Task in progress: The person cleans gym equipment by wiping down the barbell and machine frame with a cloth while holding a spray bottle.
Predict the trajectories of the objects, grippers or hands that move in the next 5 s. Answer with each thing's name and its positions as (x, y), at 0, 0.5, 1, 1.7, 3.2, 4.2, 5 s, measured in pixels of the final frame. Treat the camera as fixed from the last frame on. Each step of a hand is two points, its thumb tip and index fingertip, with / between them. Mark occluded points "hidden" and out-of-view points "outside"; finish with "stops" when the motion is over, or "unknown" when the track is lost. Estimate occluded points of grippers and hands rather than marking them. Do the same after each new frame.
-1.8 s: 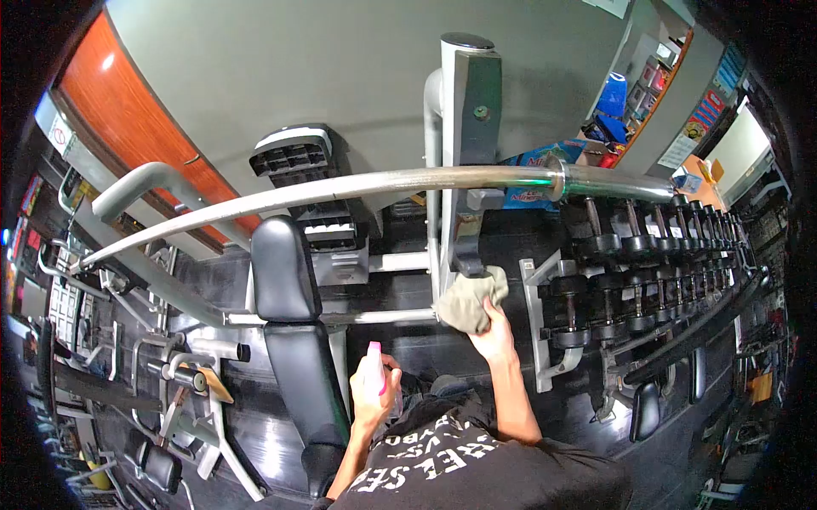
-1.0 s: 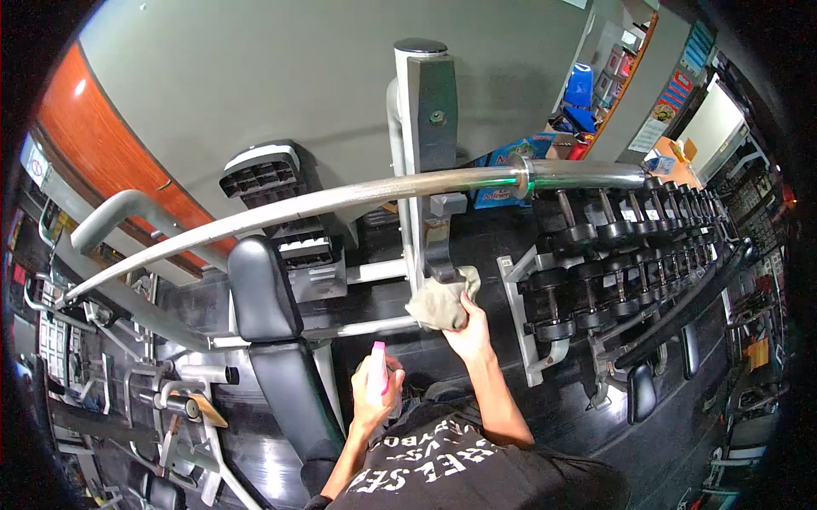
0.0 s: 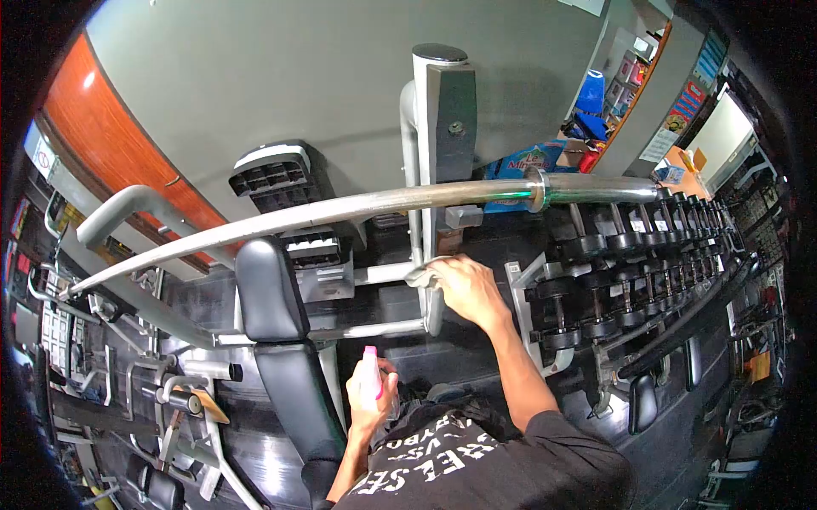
beige cleaning cloth: (426, 273) (483, 262) (486, 279) (518, 288) (528, 380) (555, 245) (492, 243)
clear spray bottle with pink nozzle: (375, 381) (393, 376) (405, 384) (386, 399) (462, 450) (492, 274) (420, 300)
left hand: (396, 369)/(388, 364) (412, 371)/(405, 361) (427, 382)/(422, 377) (407, 391)/(401, 384) (484, 442)/(471, 416) (512, 267)/(503, 259) (439, 289)/(430, 282)
right hand: (441, 275)/(434, 268) (495, 255)/(494, 248) (499, 276)/(494, 265) (473, 310)/(475, 302) (550, 376)/(528, 362) (554, 256)/(556, 243) (479, 251)/(490, 233)

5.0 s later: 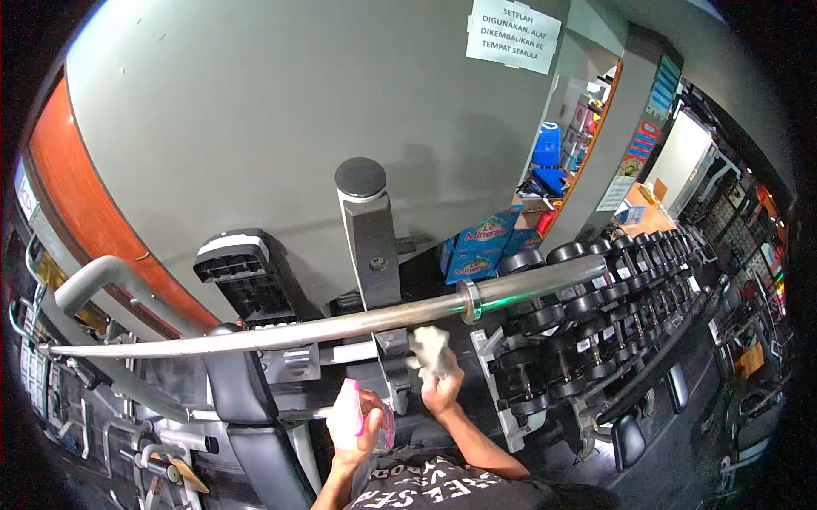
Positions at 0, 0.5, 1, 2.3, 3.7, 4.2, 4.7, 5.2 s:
beige cleaning cloth: (431, 351) (429, 339) (439, 297) (403, 293) (439, 348) (433, 321) (473, 337) (461, 343)
clear spray bottle with pink nozzle: (361, 413) (348, 433) (343, 433) (342, 436) (341, 423) (352, 431) (365, 433) (362, 427)
left hand: (377, 404)/(370, 396) (363, 424)/(356, 416) (357, 425)/(351, 414) (355, 428)/(349, 421) (355, 415)/(350, 409) (365, 424)/(362, 419) (379, 424)/(376, 418) (376, 419)/(374, 413)
right hand: (419, 359)/(429, 340) (448, 324)/(441, 313) (447, 323)/(443, 291) (422, 326)/(413, 300) (432, 359)/(433, 346) (448, 317)/(446, 309) (477, 346)/(490, 322) (475, 350)/(482, 325)

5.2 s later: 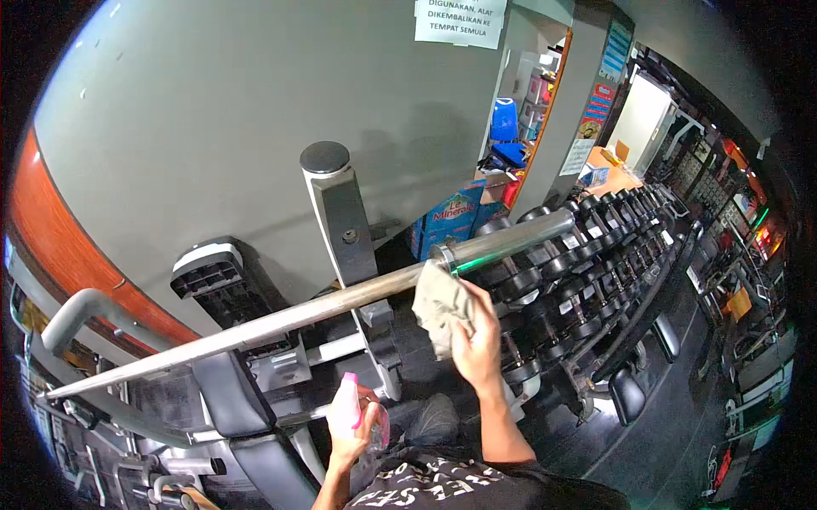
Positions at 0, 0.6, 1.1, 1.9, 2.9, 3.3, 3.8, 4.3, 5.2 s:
beige cleaning cloth: (443, 306) (401, 268) (413, 318) (481, 286) (378, 241) (361, 282) (347, 204) (357, 146) (377, 136)
clear spray bottle with pink nozzle: (360, 408) (349, 413) (356, 410) (359, 413) (377, 400) (382, 407) (423, 388) (442, 378) (451, 353)
left hand: (372, 397)/(369, 392) (361, 401)/(356, 396) (368, 401)/(362, 393) (371, 398)/(366, 393) (389, 384)/(379, 378) (393, 388)/(380, 384) (439, 373)/(421, 370) (459, 358)/(442, 352) (465, 321)/(434, 322)
right hand: (458, 311)/(461, 285) (410, 290)/(399, 267) (428, 300)/(424, 291) (480, 301)/(489, 282) (404, 260)/(383, 237) (391, 280)/(379, 273) (361, 246)/(333, 229) (390, 136)/(362, 132) (369, 113)/(354, 121)

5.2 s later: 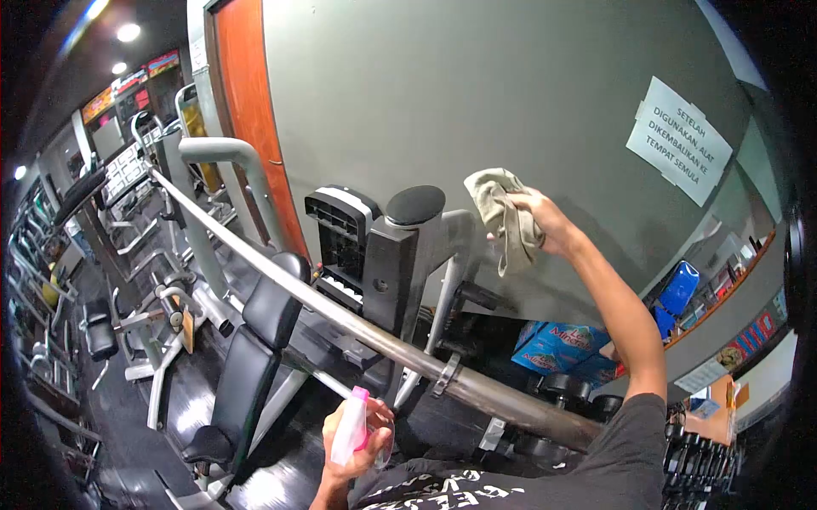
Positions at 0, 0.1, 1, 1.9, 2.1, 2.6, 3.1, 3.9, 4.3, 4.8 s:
beige cleaning cloth: (504, 219) (511, 232) (483, 243) (512, 228) (505, 192) (413, 323) (397, 303) (402, 313) (470, 229) (407, 334)
clear spray bottle with pink nozzle: (357, 431) (376, 430) (433, 434) (456, 396) (462, 397) (457, 405) (446, 420) (438, 387) (413, 336) (413, 322)
left hand: (394, 426)/(379, 402) (411, 428)/(390, 403) (476, 423)/(433, 399) (491, 386)/(464, 378) (493, 385)/(467, 377) (488, 387)/(458, 376) (481, 402)/(453, 389) (479, 361)/(425, 326) (450, 309)/(407, 289) (445, 297)/(394, 271)
right hand: (509, 192)/(493, 190) (515, 205)/(498, 207) (498, 228)/(472, 226) (531, 215)/(511, 211) (495, 206)/(493, 186) (430, 344)/(416, 336) (408, 314)/(394, 319) (405, 336)/(398, 327) (452, 253)/(468, 222) (418, 345)/(407, 339)

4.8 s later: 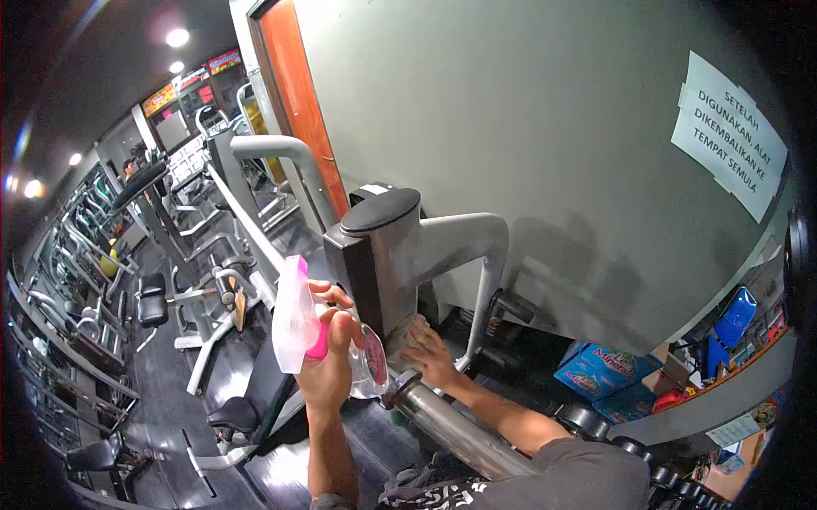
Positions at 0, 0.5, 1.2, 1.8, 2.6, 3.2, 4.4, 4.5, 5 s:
beige cleaning cloth: (403, 339) (380, 277) (390, 251) (431, 255) (498, 308) (509, 299) (491, 210) (484, 208) (502, 214)
clear spray bottle with pink nozzle: (319, 331) (314, 335) (317, 335) (323, 327) (404, 315) (456, 287) (400, 322) stops
left hand: (344, 313)/(321, 280) (356, 325)/(312, 282) (358, 325)/(316, 281) (360, 316)/(325, 277) (451, 293)/(433, 280) (499, 266)/(485, 255) (432, 325)/(422, 300) stops
right hand: (416, 353)/(399, 345) (391, 299)/(367, 290) (399, 283)/(379, 255) (417, 286)/(421, 243) (503, 315)/(501, 295) (512, 309)/(518, 284) (504, 216)/(486, 203) (498, 215)/(480, 204) (515, 222)/(496, 205)

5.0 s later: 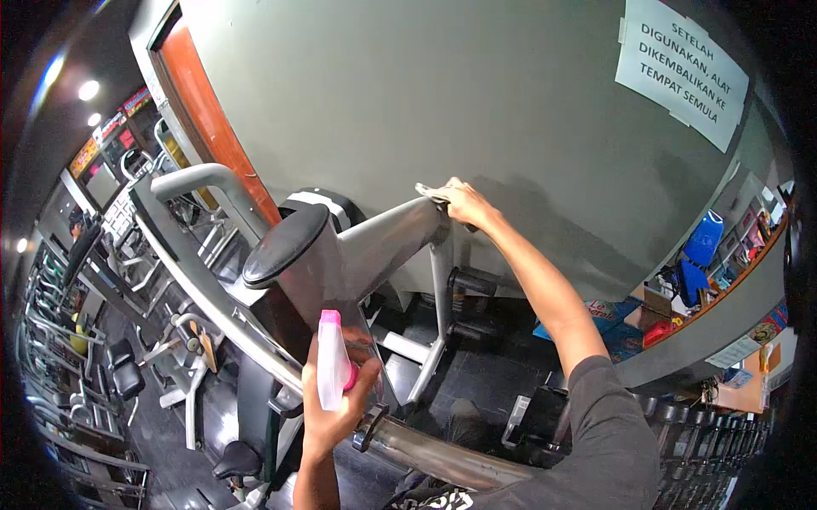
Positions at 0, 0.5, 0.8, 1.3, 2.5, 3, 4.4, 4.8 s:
beige cleaning cloth: (437, 195) (451, 206) (379, 221) (363, 248) (421, 212) (384, 233) (410, 216) (384, 236)
left hand: (376, 360)/(362, 335) (375, 357)/(358, 335) (370, 360)/(355, 335) (365, 356)/(347, 332) (363, 357)/(346, 333) (363, 359)/(346, 336) (370, 359)/(356, 338) (370, 364)/(348, 339)
right hand: (453, 200)/(428, 187) (457, 201)/(439, 194) (410, 241)/(370, 217) (392, 264)/(362, 238) (438, 229)/(414, 206) (416, 256)/(379, 228) (420, 231)/(401, 201) (403, 265)/(377, 228)

